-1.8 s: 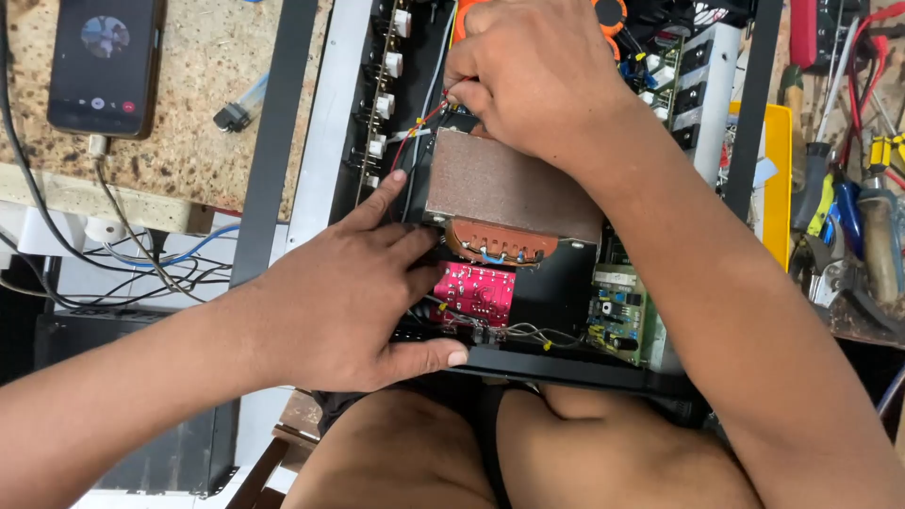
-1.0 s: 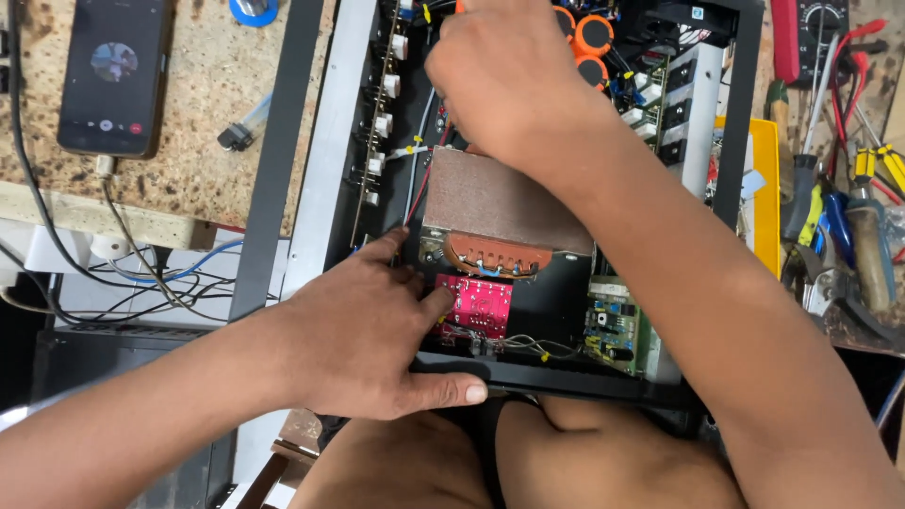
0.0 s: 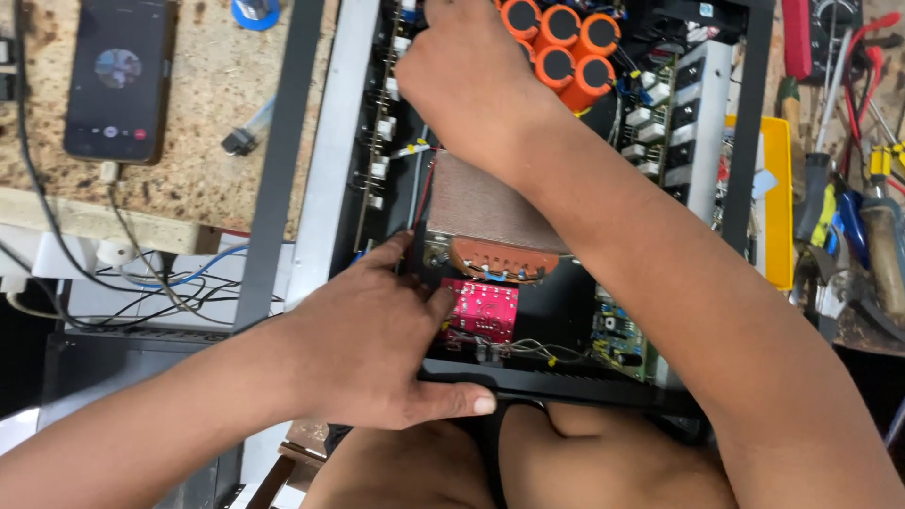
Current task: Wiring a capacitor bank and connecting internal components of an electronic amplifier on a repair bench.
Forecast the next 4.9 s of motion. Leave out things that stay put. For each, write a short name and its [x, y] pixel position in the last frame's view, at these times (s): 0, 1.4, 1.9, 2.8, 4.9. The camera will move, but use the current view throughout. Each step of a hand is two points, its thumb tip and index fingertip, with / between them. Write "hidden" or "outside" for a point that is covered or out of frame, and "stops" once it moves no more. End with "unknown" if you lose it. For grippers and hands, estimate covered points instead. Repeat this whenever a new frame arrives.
red and black wire pair: [427, 177] [380, 178] [400, 175] [394, 176] [417, 173]
left hand: [490, 403]/[436, 315] [443, 422]/[363, 368] [452, 423]/[368, 368] [468, 412]/[394, 344] unknown
right hand: [458, 85]/[450, 109] [420, 68]/[431, 84] [454, 71]/[461, 78] [420, 76]/[426, 71] [701, 17]/outside

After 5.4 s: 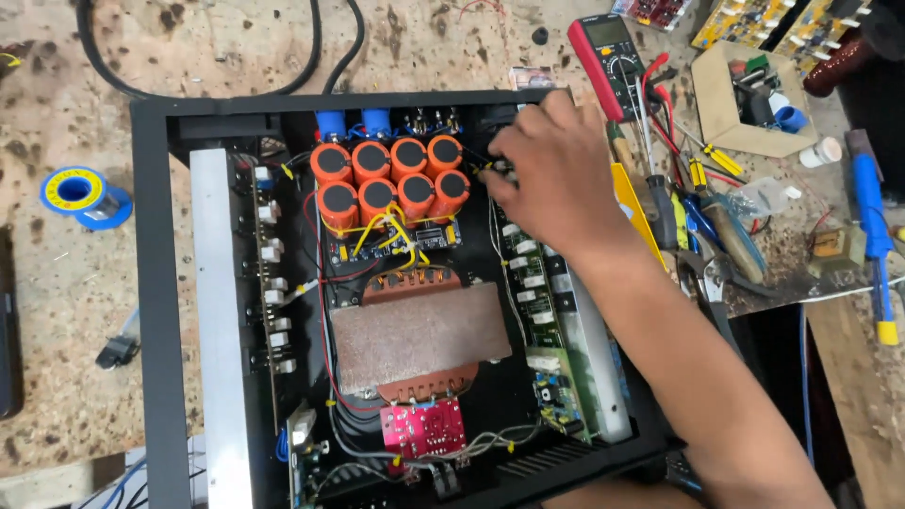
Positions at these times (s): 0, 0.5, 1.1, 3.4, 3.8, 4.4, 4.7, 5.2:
blue and black wire bundle with yellow tie: [485, 167] [474, 167] [479, 163] [480, 148] [480, 148] [480, 148] [478, 152] [481, 168]
right hand: [480, 176]/[495, 148] [495, 180]/[502, 176] [494, 157]/[495, 175] [491, 188]/[495, 149] [489, 187]/[497, 144] [497, 193]/[493, 156] [497, 180]/[504, 167] [486, 181]/[492, 175]

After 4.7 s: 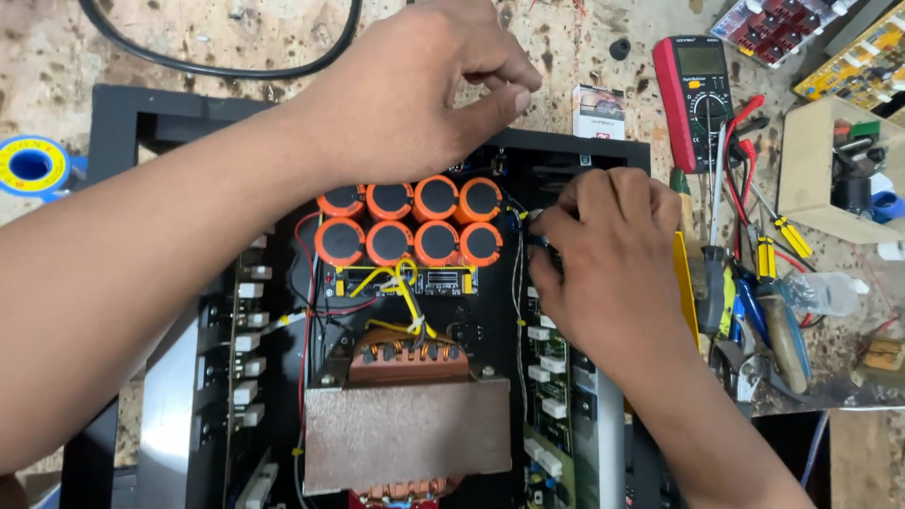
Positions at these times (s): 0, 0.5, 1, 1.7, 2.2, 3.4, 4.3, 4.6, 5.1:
blue and black wire bundle with yellow tie: [522, 215] [520, 236] [551, 215] [554, 185] [552, 178] [557, 177] [555, 196] [546, 215] [554, 189]
left hand: [523, 91]/[526, 95] [507, 234]/[535, 211] [538, 236]/[535, 209] [547, 183]/[524, 178] [535, 189]/[522, 174] [537, 179]/[542, 161] [538, 197]/[544, 189] [531, 216]/[541, 206] [546, 199]/[532, 189]
right hand: [536, 248]/[548, 235] [523, 246]/[532, 239] [571, 209]/[563, 222] [546, 218]/[571, 208] [564, 210]/[570, 207] [615, 188]/[603, 163] [618, 189]/[605, 175] [621, 191]/[605, 178] [585, 212]/[575, 195]

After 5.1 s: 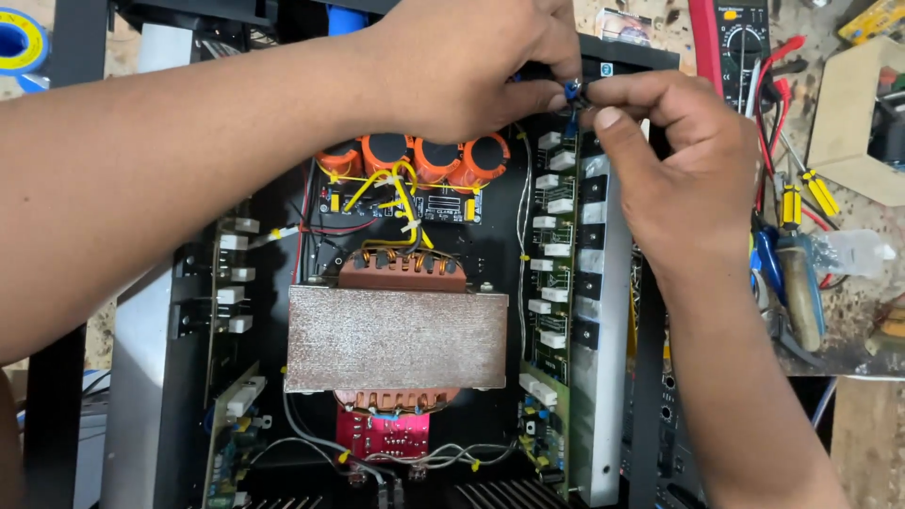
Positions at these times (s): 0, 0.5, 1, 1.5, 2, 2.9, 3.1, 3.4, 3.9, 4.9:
blue and black wire bundle with yellow tie: [573, 93] [578, 96] [570, 124] [553, 121] stops
left hand: [564, 103]/[549, 91] [560, 107]/[557, 97] [559, 115]/[555, 105] [581, 66]/[536, 80] unknown
right hand: [607, 110]/[597, 91] [590, 104]/[599, 70] [565, 133]/[580, 101] [643, 105]/[636, 54] [622, 97]/[615, 65] [618, 96]/[609, 65] [616, 96]/[610, 63] [612, 97]/[607, 70] [587, 117]/[589, 85] [527, 139]/[505, 96]

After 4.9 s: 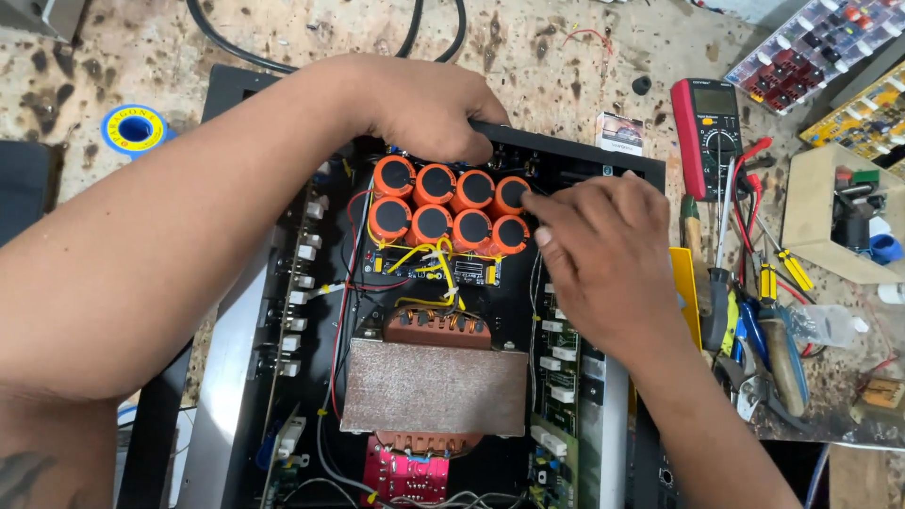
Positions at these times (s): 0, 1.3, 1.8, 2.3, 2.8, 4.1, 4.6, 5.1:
left hand: [483, 151]/[463, 160] [477, 152]/[477, 165] [482, 156]/[490, 170] [502, 111]/[454, 135] [484, 124]/[458, 130] [465, 154]/[460, 130] [462, 146]/[463, 125] [456, 160]/[465, 131]
right hand: [543, 232]/[526, 198] [609, 207]/[592, 188] [613, 211]/[593, 193] [587, 219]/[577, 201] [572, 222]/[571, 209] [565, 236]/[565, 225] stops

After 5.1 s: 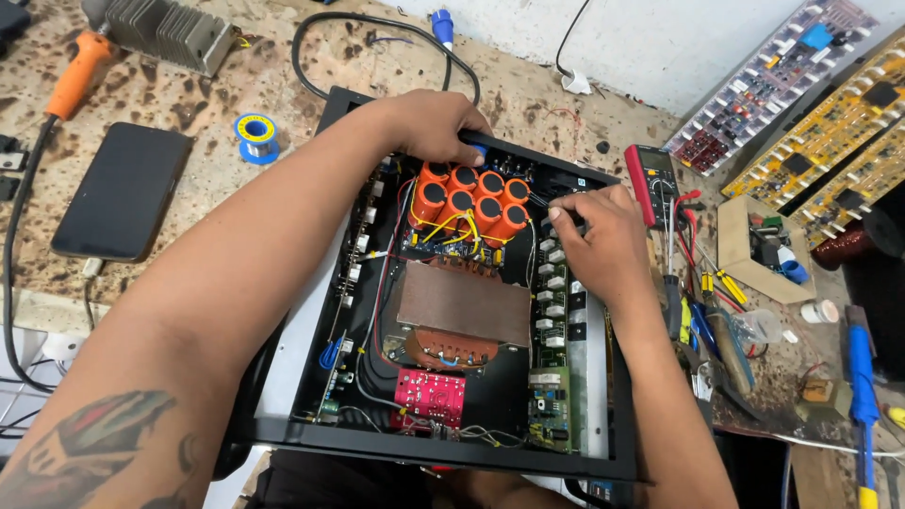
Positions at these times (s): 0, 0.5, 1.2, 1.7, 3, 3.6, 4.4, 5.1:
left hand: [481, 159]/[485, 147] [477, 150]/[485, 147] [471, 158]/[483, 151] [480, 167]/[474, 151] [514, 154]/[508, 147] [517, 153]/[508, 150] [504, 151]/[502, 151] [498, 156]/[507, 147]

